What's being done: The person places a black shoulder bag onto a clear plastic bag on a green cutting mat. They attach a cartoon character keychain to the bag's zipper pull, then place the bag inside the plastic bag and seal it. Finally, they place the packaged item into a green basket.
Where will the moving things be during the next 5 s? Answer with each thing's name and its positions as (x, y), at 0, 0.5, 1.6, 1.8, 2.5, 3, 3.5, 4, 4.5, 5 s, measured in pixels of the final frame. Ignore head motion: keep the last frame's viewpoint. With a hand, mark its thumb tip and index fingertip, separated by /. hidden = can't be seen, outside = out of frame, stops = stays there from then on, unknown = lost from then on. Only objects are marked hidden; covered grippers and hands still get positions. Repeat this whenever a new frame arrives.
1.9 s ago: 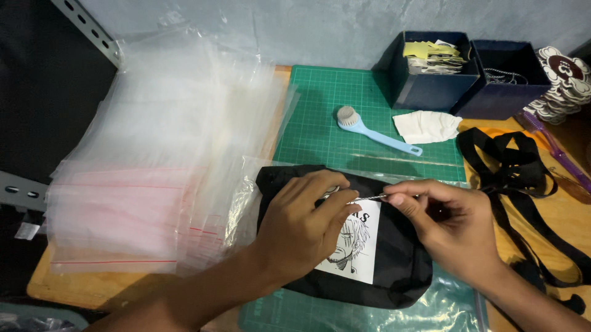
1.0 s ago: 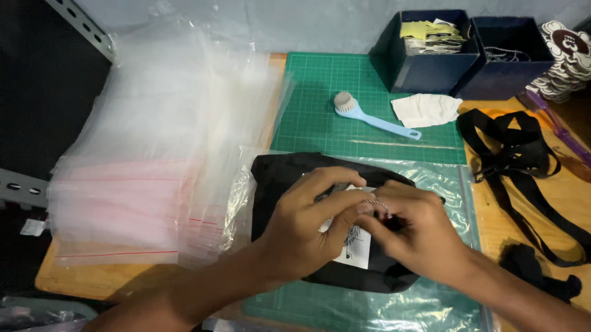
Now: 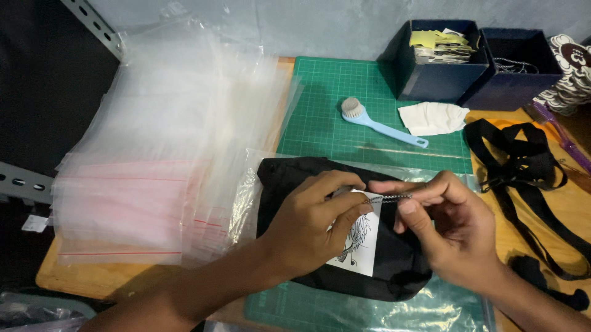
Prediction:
black shoulder bag with white portrait print: (349, 232) (349, 232) (332, 232) (335, 234) (339, 235) (339, 232) (339, 233) (341, 234) (340, 235) (340, 242)
cartoon skull keychain tag with ball chain: (371, 199) (413, 223) (465, 259) (466, 260) (465, 262) (467, 262) (465, 254) (460, 245) (458, 244) (456, 242)
left hand: (367, 205)/(367, 200) (423, 263)/(419, 181) (407, 193)/(405, 191) (414, 194)/(414, 181) (419, 192)/(415, 158) (419, 196)/(413, 164) (419, 193)/(417, 183) (423, 196)/(421, 187) (419, 190)/(427, 188) (412, 185)/(417, 186)
right hand: (403, 206)/(410, 210) (476, 197)/(495, 155) (430, 202)/(419, 197) (428, 203)/(418, 200) (422, 196)/(419, 193) (422, 196)/(417, 189) (427, 195)/(423, 186) (426, 199)/(431, 179) (426, 198)/(433, 177) (421, 199)/(427, 183)

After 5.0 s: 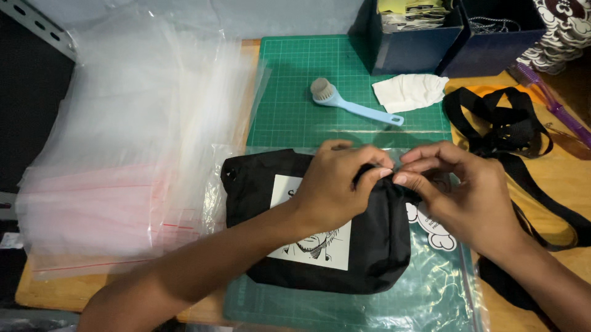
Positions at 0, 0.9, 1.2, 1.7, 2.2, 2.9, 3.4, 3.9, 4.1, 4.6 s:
black shoulder bag with white portrait print: (317, 232) (321, 243) (322, 246) (319, 249) (322, 236) (324, 236) (324, 240) (323, 244) (324, 242) (324, 239)
cartoon skull keychain tag with ball chain: (431, 224) (445, 251) (474, 265) (471, 250) (378, 183) (432, 141) (423, 180) (418, 171) (415, 170) (417, 180)
left hand: (383, 168)/(389, 169) (419, 198)/(420, 194) (417, 214)/(428, 204) (409, 227)/(407, 215) (399, 180)/(387, 177) (399, 186)/(410, 176) (407, 178)/(404, 174) (396, 177)/(401, 178) (395, 175)/(399, 174) (399, 180)/(406, 168)
right hand: (394, 182)/(400, 164) (413, 182)/(404, 188) (416, 187)/(420, 202) (420, 195)/(404, 203) (420, 186)/(411, 191) (416, 200)/(403, 187) (418, 182)/(425, 175) (417, 182)/(419, 176) (411, 176)/(411, 171) (413, 176)/(415, 151)

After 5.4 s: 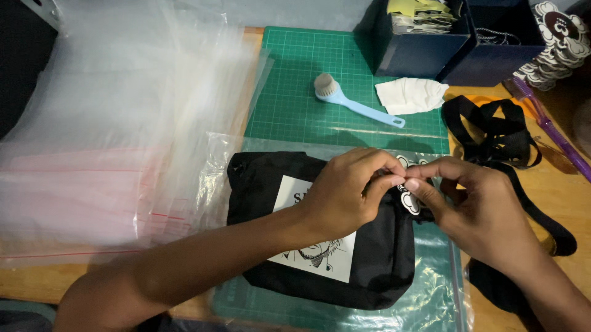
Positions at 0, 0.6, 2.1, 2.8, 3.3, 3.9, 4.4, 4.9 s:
black shoulder bag with white portrait print: (320, 240) (322, 238) (327, 242) (333, 246) (343, 267) (343, 267) (322, 221) (322, 215)
cartoon skull keychain tag with ball chain: (413, 186) (417, 187) (456, 205) (428, 181) (407, 159) stops
black shoulder strap: (499, 143) (499, 143) (499, 143) (499, 143) (499, 143) (533, 182) (565, 182) (563, 172)
left hand: (398, 176)/(402, 176) (398, 185)/(403, 165) (388, 189)/(389, 186) (381, 191)/(387, 180) (378, 212)/(370, 186) (366, 198)/(345, 175) (418, 216)/(399, 202) (401, 204)/(396, 202)
right hand: (410, 188)/(406, 178) (410, 189)/(408, 180) (442, 193)/(420, 177) (451, 172)/(431, 138) (492, 159)/(494, 119) (492, 148)/(490, 127) (448, 210)/(454, 194) (433, 201)/(434, 174)

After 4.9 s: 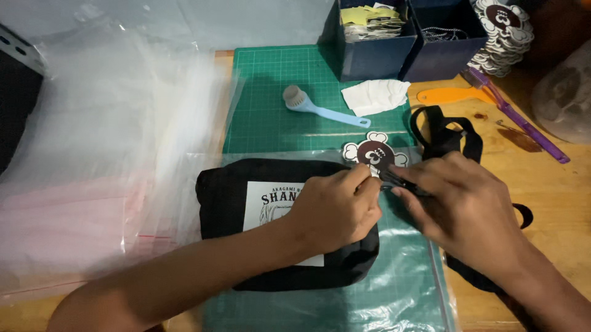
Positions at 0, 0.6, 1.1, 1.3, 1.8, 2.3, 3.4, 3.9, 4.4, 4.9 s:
black shoulder bag with white portrait print: (282, 214) (281, 212) (280, 211) (281, 211) (274, 213) (277, 213) (286, 225) (278, 219) (216, 259) (218, 270)
black shoulder strap: (448, 148) (456, 149) (450, 154) (454, 154) (449, 167) (453, 182) (466, 191) (429, 196) (372, 203) (274, 216)
left hand: (372, 199)/(367, 197) (376, 192)/(369, 194) (373, 193)/(364, 198) (373, 192)/(365, 203) (372, 194)/(367, 203) (388, 197)/(381, 193) (167, 198)/(207, 178) (192, 189)/(197, 172) (211, 154)/(182, 189) (227, 180)/(218, 144)
right hand: (399, 192)/(395, 167) (392, 196)/(403, 182) (393, 198)/(403, 182) (390, 197)/(403, 186) (382, 206)/(395, 198) (469, 151)/(471, 149) (491, 189)/(481, 149) unknown

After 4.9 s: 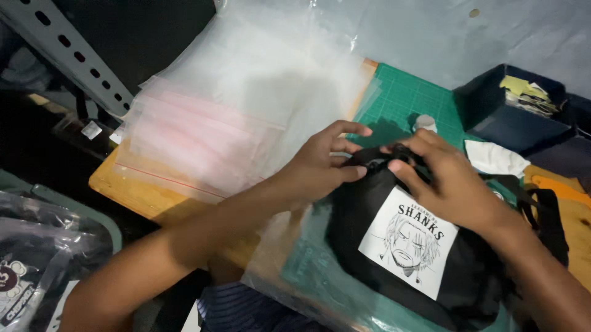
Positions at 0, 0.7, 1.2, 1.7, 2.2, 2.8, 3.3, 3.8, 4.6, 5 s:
black shoulder bag with white portrait print: (411, 238) (409, 235) (402, 226) (407, 233) (410, 242) (408, 247) (421, 244) (477, 227) (469, 212) (437, 160)
cartoon skull keychain tag with ball chain: (499, 192) (499, 192) (499, 192) (499, 192) (499, 192) (499, 192) hidden hidden (552, 196) (539, 156)
black shoulder strap: (540, 217) (537, 212) (541, 214) (538, 221) (543, 224) (536, 228) (546, 230) (523, 243) (487, 305) (496, 259)
left hand: (364, 169)/(369, 135) (381, 165)/(385, 162) (383, 165)/(383, 142) (383, 174)/(384, 153) (377, 177)/(380, 156) (377, 180)/(387, 167) (385, 181)/(389, 160) (492, 203)/(480, 185) (446, 151)/(414, 166) (396, 113)/(375, 133)
right hand: (395, 165)/(389, 152) (397, 172)/(398, 153) (406, 162)/(396, 146) (403, 166)/(392, 145) (390, 171)/(393, 156) (387, 181)/(383, 166) (417, 211)/(426, 162) (507, 227)/(494, 195) (478, 307)/(475, 268) (550, 297)/(556, 231)

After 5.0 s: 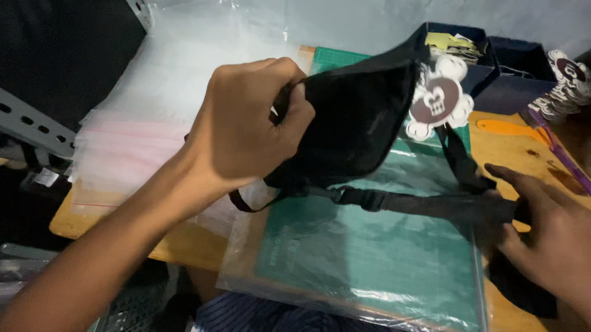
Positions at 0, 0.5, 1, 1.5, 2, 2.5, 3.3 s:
black shoulder bag with white portrait print: (346, 124) (336, 121) (404, 158) (367, 151) (356, 156) (369, 142) (370, 161)
cartoon skull keychain tag with ball chain: (438, 100) (407, 117) hidden hidden hidden hidden (455, 164)
black shoulder strap: (452, 205) (476, 195) (511, 180) (375, 129) (350, 137) hidden hidden
left hand: (299, 90)/(284, 114) (279, 86)/(273, 107) (372, 108)/(345, 134) (365, 97)/(333, 105) (351, 94)/(341, 110) (330, 135)/(340, 113) (396, 129)/(367, 126)

